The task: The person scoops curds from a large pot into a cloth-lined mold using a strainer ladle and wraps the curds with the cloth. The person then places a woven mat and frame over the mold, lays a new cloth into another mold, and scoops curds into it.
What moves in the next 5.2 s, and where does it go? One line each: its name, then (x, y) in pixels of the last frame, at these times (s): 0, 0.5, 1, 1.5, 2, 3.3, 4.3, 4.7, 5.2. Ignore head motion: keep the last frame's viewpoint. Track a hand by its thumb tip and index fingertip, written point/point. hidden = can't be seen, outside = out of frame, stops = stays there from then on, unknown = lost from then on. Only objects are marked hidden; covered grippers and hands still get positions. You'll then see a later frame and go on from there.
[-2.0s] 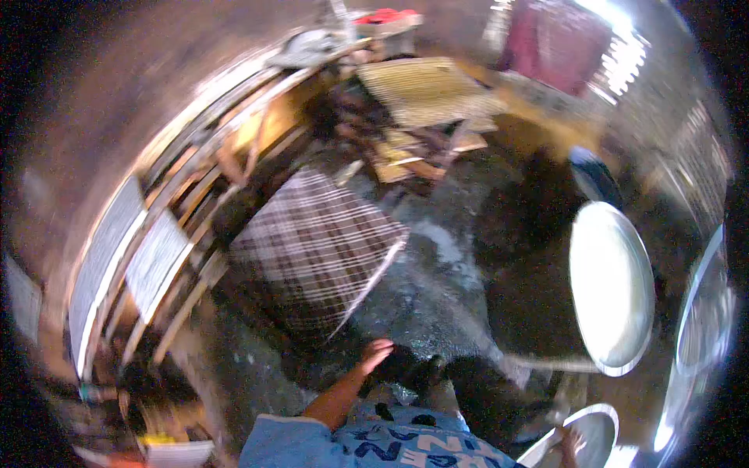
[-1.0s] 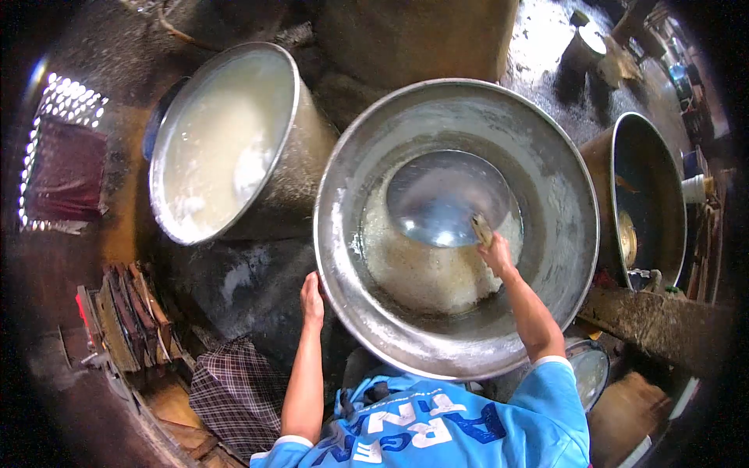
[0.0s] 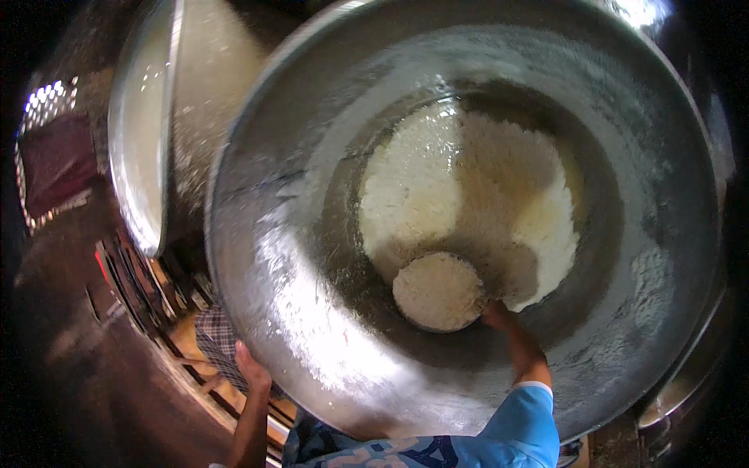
round metal ladle with wooden handle: (440, 291) (423, 378) (267, 457) (221, 426) (213, 419) hidden (721, 196) hidden outside
left hand: (235, 344)/(252, 333) (230, 355)/(242, 344) (246, 436)/(249, 429) outside outside unknown
right hand: (483, 318)/(486, 305) (477, 446)/(488, 445) outside outside (239, 436)/(243, 435) (713, 235)/(713, 240) unknown

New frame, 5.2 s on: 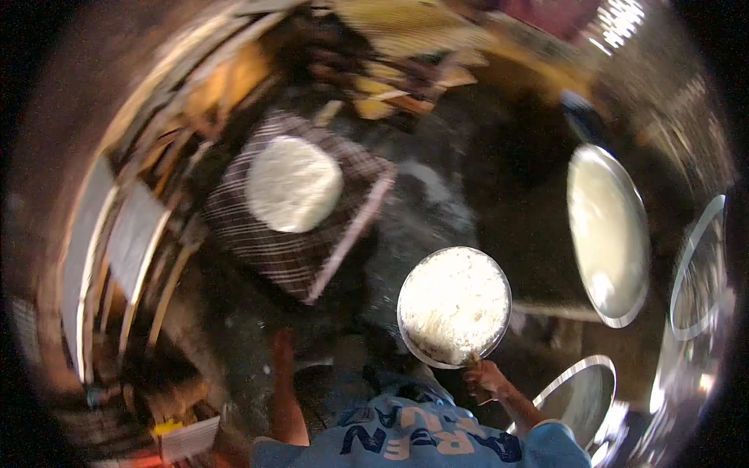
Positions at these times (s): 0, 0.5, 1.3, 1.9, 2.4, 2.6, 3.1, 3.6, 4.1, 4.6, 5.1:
round metal ladle with wooden handle: (454, 308) (291, 198) (540, 218) (469, 420) (479, 417) (495, 414) (542, 407) (507, 322) (315, 180) (284, 167) (402, 119)
brown plaid cloth: (298, 205) (298, 205) (298, 205) (298, 205) (298, 205) (298, 205) (298, 205) (298, 205) (289, 186) (292, 183) (296, 175)
left hand: (286, 338)/(286, 330) (261, 383)/(267, 379) (437, 316)/(435, 309) (537, 355)/(524, 352) (527, 345)/(516, 333) (526, 357)/(525, 344) (529, 360)/(524, 355) (332, 308)/(331, 305) (262, 246)/(264, 248) (271, 240)/(273, 240) (301, 250)/(296, 252)
right hand: (466, 377)/(469, 375) (298, 247)/(299, 247) (529, 290)/(536, 287) (471, 399)/(470, 399) (475, 402)/(474, 402) (479, 412)/(478, 413) (515, 436)/(512, 438) (515, 380)/(513, 380) (317, 214)/(319, 215) (291, 196)/(293, 200) (404, 180)/(416, 178)

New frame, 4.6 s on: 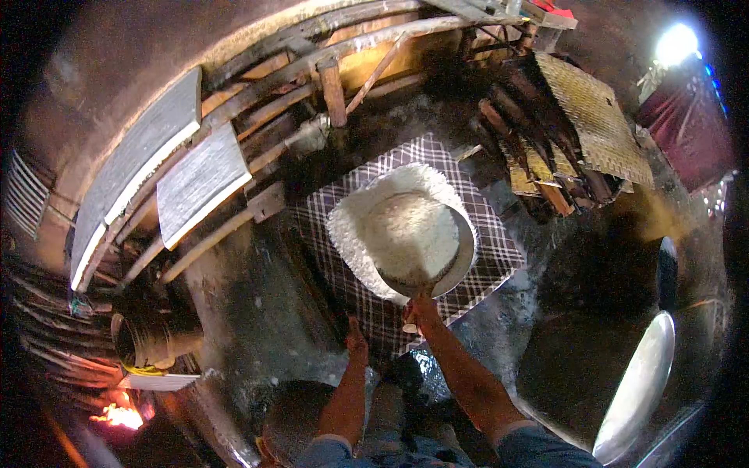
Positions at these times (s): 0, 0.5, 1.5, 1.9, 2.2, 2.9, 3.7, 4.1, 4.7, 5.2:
round metal ladle with wooden handle: (419, 245) (598, 306) outside outside outside outside (455, 432) (447, 407) hidden outside
brown plaid cloth: (405, 240) (413, 230) (413, 230) (413, 230) (413, 230) (413, 230) (418, 321) (419, 304) (411, 281) (411, 281)
left hand: (361, 323)/(362, 320) (395, 358)/(386, 352) (539, 461)/(533, 450) (538, 459)/(535, 446) (535, 456)/(528, 446) (443, 421)/(441, 416) (351, 462)/(348, 449) (351, 460)/(350, 447) outside outside
right hand: (413, 291)/(412, 294) (555, 370)/(564, 367) outside outside outside outside outside (414, 457)/(412, 459) unknown

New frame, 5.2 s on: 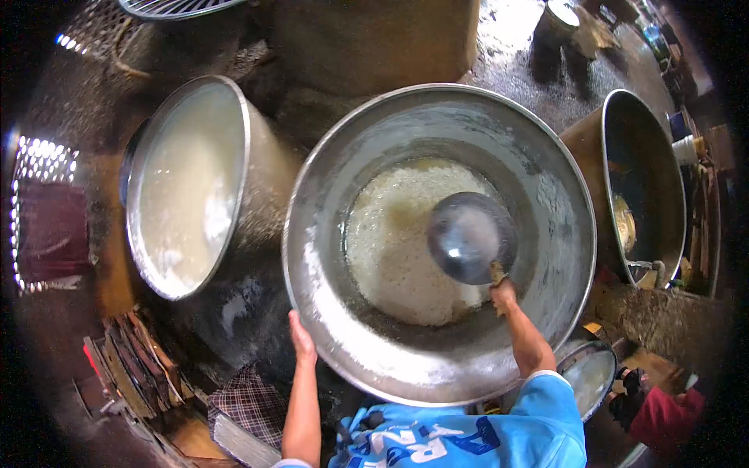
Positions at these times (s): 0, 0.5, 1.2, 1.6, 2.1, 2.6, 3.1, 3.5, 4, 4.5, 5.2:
round metal ladle with wooden handle: (472, 239) (454, 246) (418, 267) (354, 330) (247, 416) (247, 449) (243, 438) (176, 439) (352, 296) (442, 293) (413, 245)
brown plaid cloth: (248, 409) (248, 409) (248, 409) (248, 409) (248, 409) (265, 421) (259, 424) (243, 403) stops
left hand: (290, 315)/(302, 306) (281, 323)/(284, 321) (289, 317)/(299, 312) (291, 392)/(294, 385) (297, 465)/(300, 459) (311, 441)/(316, 437) (303, 446)/(310, 443) (288, 445)/(296, 447) (267, 346)/(274, 336) (266, 335)/(272, 329) (267, 335)/(276, 330)
right hand: (491, 286)/(496, 284) (469, 279)/(472, 265) (458, 306)/(462, 305) (426, 364)/(433, 366) (275, 434)/(275, 430) (266, 453)/(265, 450) (257, 438)/(259, 433) (202, 436)/(195, 428) (344, 346)/(347, 348) (403, 299)/(406, 303) (423, 290)/(425, 289)

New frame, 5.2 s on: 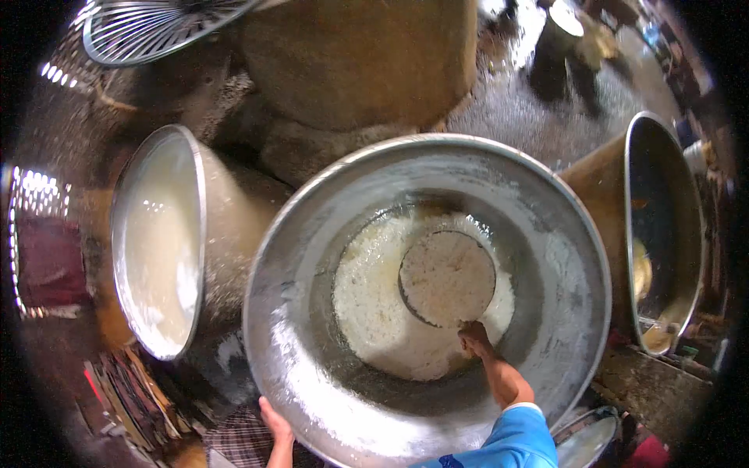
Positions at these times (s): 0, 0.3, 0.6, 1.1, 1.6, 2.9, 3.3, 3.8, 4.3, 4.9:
round metal ladle with wooden handle: (447, 280) (391, 335) (269, 444) outside outside (162, 466) (263, 408) (386, 326) (360, 365) (354, 430)
brown plaid cloth: (240, 440) (240, 440) (240, 440) outside (266, 462) (248, 466) stops
left hand: (260, 400)/(273, 392) (254, 428)/(262, 415) outside outside outside outside (242, 432)/(240, 419) (241, 417)/(254, 413) (239, 426)/(247, 420) (237, 426)/(235, 415)
right hand: (461, 335)/(463, 334) (451, 394)/(456, 394) outside outside outside outside/(184, 467) (293, 448)/(299, 448) (413, 354)/(421, 350) (393, 376)/(388, 369) (398, 460)/(404, 459)

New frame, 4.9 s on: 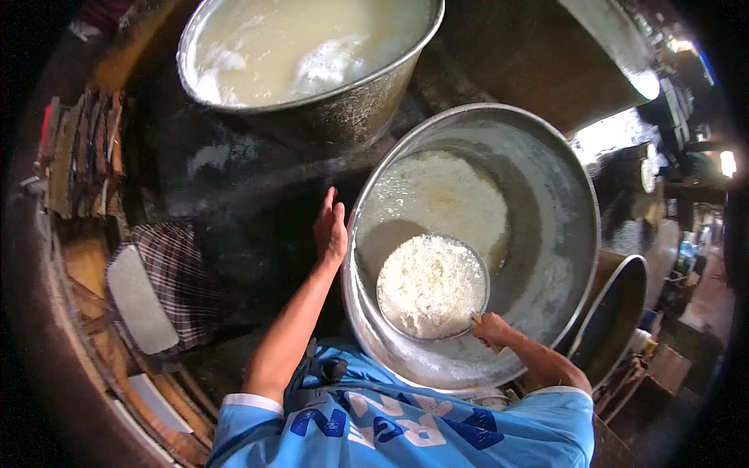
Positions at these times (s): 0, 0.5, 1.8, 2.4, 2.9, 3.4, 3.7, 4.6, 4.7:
round metal ladle with wooden handle: (433, 287) (397, 316) (170, 346) (137, 399) (171, 352) hidden hidden hidden hidden
brown plaid cloth: (166, 287) (166, 287) (194, 313) (189, 319) stops
left hand: (336, 206)/(328, 192) (233, 347)/(232, 343) (237, 409)/(234, 397) (223, 415)/(227, 409) (322, 413)/(324, 411) (348, 370)/(346, 366) (348, 360)/(351, 358) (308, 384)/(309, 383) (310, 387)/(311, 386)
right hand: (475, 335)/(479, 335) (474, 404)/(479, 400) (222, 388)/(224, 385) (179, 427)/(184, 433) (296, 392)/(297, 375) (666, 252)/(661, 230) (529, 313)/(515, 290) (198, 207)/(195, 198) (200, 191)/(201, 189)

